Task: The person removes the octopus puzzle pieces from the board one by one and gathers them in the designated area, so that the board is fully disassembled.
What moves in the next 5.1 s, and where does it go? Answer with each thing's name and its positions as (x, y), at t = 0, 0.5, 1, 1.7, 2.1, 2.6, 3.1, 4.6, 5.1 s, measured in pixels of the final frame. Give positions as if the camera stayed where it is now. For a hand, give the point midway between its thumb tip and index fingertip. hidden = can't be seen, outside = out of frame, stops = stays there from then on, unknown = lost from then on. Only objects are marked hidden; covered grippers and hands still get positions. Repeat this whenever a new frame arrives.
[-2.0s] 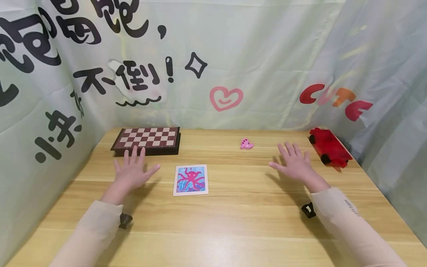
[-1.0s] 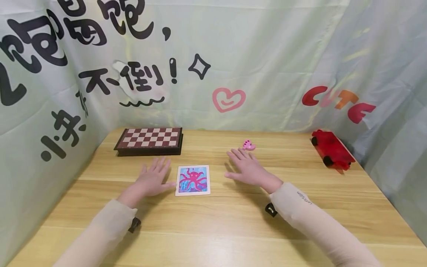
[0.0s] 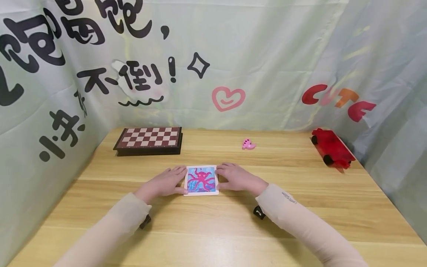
white square puzzle board: (202, 180) (225, 181) (230, 183) hidden hidden hidden hidden hidden (230, 183)
blue corner puzzle piece with tentacle tip: (192, 171) (215, 173) (220, 174) (220, 173) (220, 172) (227, 168) (254, 168) hidden (259, 170)
blue edge puzzle piece with pink patch: (202, 171) (224, 172) (229, 174) hidden hidden hidden (230, 174) stops
blue corner puzzle piece with pink arc: (210, 171) (233, 173) hidden hidden hidden (238, 174) stops
blue puzzle piece with pink tentacle stripe: (192, 179) (216, 181) (221, 182) stops
pink octopus body puzzle piece: (202, 179) (225, 181) (229, 181) stops
puzzle piece with curved pink tentacles: (211, 179) (234, 181) (240, 185) stops
blue and purple corner puzzle piece: (192, 188) (216, 189) (221, 191) stops
left hand: (191, 181) (215, 182) (220, 184) unknown
right hand: (219, 180) (242, 181) (234, 177) (223, 177) (225, 172) (232, 166) (261, 165) (228, 177) (228, 178)

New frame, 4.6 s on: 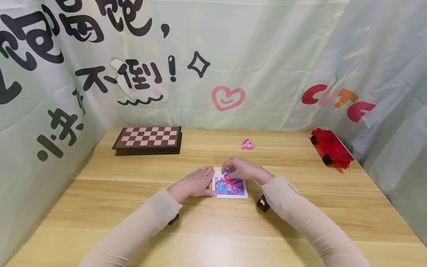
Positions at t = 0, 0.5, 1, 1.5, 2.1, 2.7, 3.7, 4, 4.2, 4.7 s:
blue edge puzzle piece with pink patch: (228, 173) (228, 172) (228, 171) (229, 171) (249, 163) (280, 169) stops
right hand: (228, 176) (228, 177) (228, 175) (233, 171) (255, 162) (286, 166) (270, 160) (253, 165) (245, 170) (237, 179)

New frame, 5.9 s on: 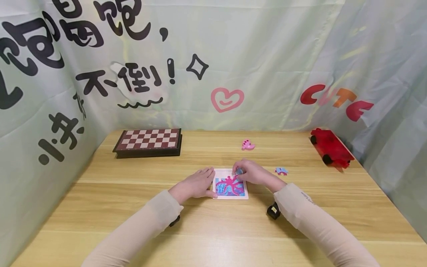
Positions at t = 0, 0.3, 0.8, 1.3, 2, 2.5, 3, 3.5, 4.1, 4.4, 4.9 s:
blue corner puzzle piece with pink arc: (239, 172) (238, 173) (249, 167) (285, 162) (304, 171) stops
right hand: (239, 177) (241, 172) (255, 165) (291, 160) (309, 169) (307, 165) (277, 159) (244, 168) (226, 182) (225, 183) (227, 180)

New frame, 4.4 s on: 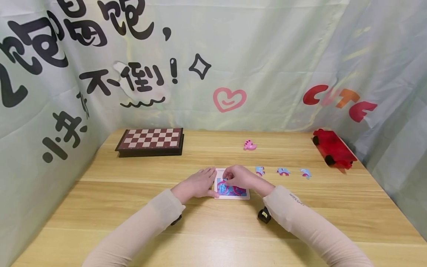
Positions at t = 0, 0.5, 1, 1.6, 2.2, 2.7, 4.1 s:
blue puzzle piece with pink tentacle stripe: (222, 182) (223, 183) (223, 182) (223, 182) (252, 178) (265, 185) (265, 188)
right hand: (227, 183) (229, 180) (229, 180) (230, 180) (259, 176) (271, 182) (237, 179)

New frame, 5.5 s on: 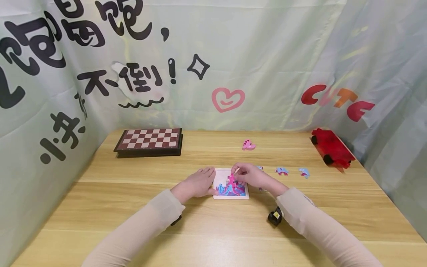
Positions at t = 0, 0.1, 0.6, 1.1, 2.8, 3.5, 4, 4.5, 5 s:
pink octopus body puzzle piece: (232, 180) (233, 179) (265, 177) (287, 186) hidden (288, 185) stops
right hand: (237, 177) (239, 175) (271, 175) (292, 183) (248, 177) (239, 184) (240, 185) (242, 187) (245, 184)

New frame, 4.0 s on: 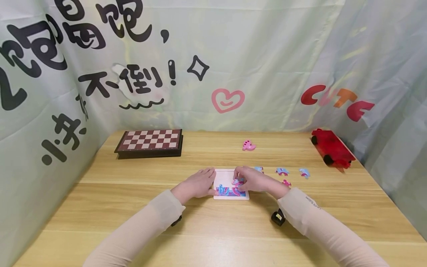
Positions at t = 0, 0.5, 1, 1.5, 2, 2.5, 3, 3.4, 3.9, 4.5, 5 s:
puzzle piece with curved pink tentacles: (238, 182) (239, 183) (241, 182) (265, 176) (303, 182) (311, 186) stops
right hand: (240, 185) (242, 187) (245, 185) (272, 175) (309, 181) (315, 185) (308, 179) (279, 172) (244, 180) (227, 190) (227, 189)

